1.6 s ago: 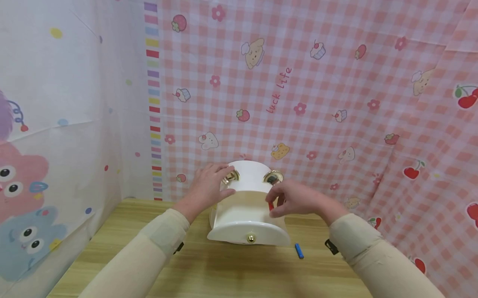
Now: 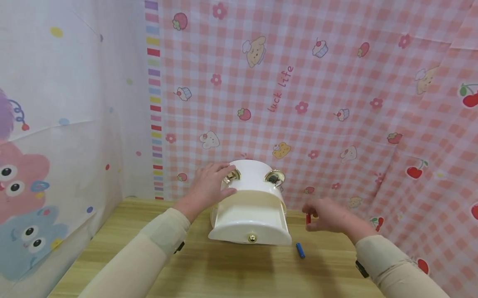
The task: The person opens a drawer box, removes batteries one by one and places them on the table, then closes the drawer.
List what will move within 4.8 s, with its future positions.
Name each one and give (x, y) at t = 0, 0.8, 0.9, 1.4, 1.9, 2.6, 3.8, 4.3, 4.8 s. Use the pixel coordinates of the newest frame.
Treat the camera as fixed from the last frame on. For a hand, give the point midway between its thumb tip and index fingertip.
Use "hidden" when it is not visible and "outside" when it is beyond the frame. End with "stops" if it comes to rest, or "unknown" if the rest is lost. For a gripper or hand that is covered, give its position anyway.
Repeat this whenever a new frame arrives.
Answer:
red battery: (308, 219) (310, 238) (310, 240) (309, 246) (307, 249) stops
right hand: (300, 219) (302, 237) (302, 238) (302, 243) (301, 245) (298, 245) (295, 250) stops

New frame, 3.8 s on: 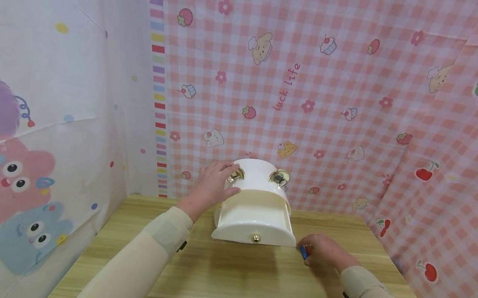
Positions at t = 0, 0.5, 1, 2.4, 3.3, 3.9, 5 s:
white arched drawer with gold knob: (254, 228) (254, 228) (254, 228) (254, 228) (254, 228) (254, 226) (253, 216)
right hand: (299, 251) (299, 251) (299, 252) (284, 266) (254, 245) (251, 237) (248, 223)

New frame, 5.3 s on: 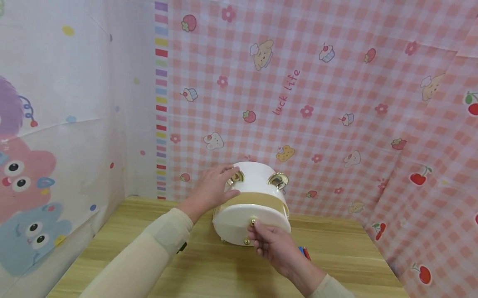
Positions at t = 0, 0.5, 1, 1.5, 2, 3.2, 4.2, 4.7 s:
white arched drawer with gold knob: (252, 215) (252, 211) (252, 208) (253, 206) stops
right hand: (248, 222) (249, 216) (249, 212) (250, 209) (252, 208) (257, 216) (248, 223) (247, 223)

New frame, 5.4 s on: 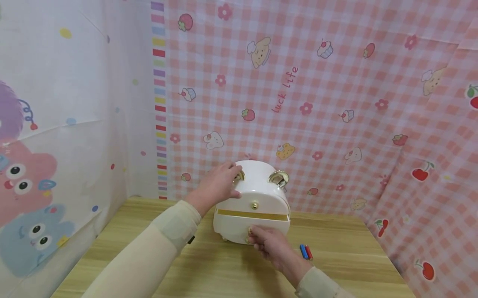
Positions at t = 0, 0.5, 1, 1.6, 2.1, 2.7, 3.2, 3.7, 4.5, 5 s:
white rectangular drawer with gold knob: (251, 225) (251, 227) (251, 229) (252, 231) (252, 233) stops
right hand: (247, 227) (247, 233) (247, 236) (247, 241) (247, 244) (248, 247) (249, 249) (249, 249) (253, 252) (265, 236)

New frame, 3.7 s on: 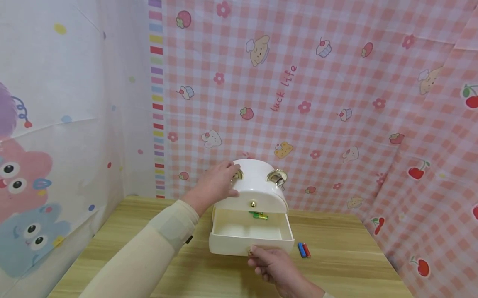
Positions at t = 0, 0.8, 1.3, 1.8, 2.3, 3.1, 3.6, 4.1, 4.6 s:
green and gold battery: (261, 217) (261, 217) (261, 217) (261, 217) (261, 217) (261, 217) (256, 217) (256, 222) (259, 227)
right hand: (247, 248) (251, 251) (264, 235) (268, 220) (260, 225) (252, 226) (250, 220) (251, 226) (257, 232)

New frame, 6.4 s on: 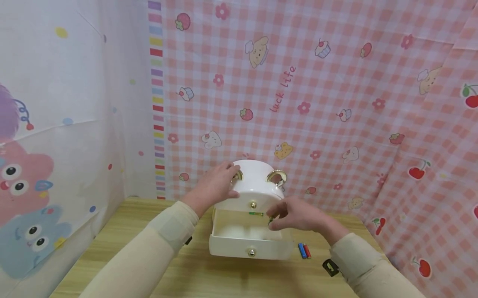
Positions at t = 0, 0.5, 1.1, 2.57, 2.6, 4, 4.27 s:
green and gold battery: (271, 220) (288, 217) (315, 211) (317, 248) (317, 249) (313, 251) (312, 251)
right hand: (266, 219) (282, 214) (304, 209) (309, 242) (310, 242) (306, 243) (305, 243)

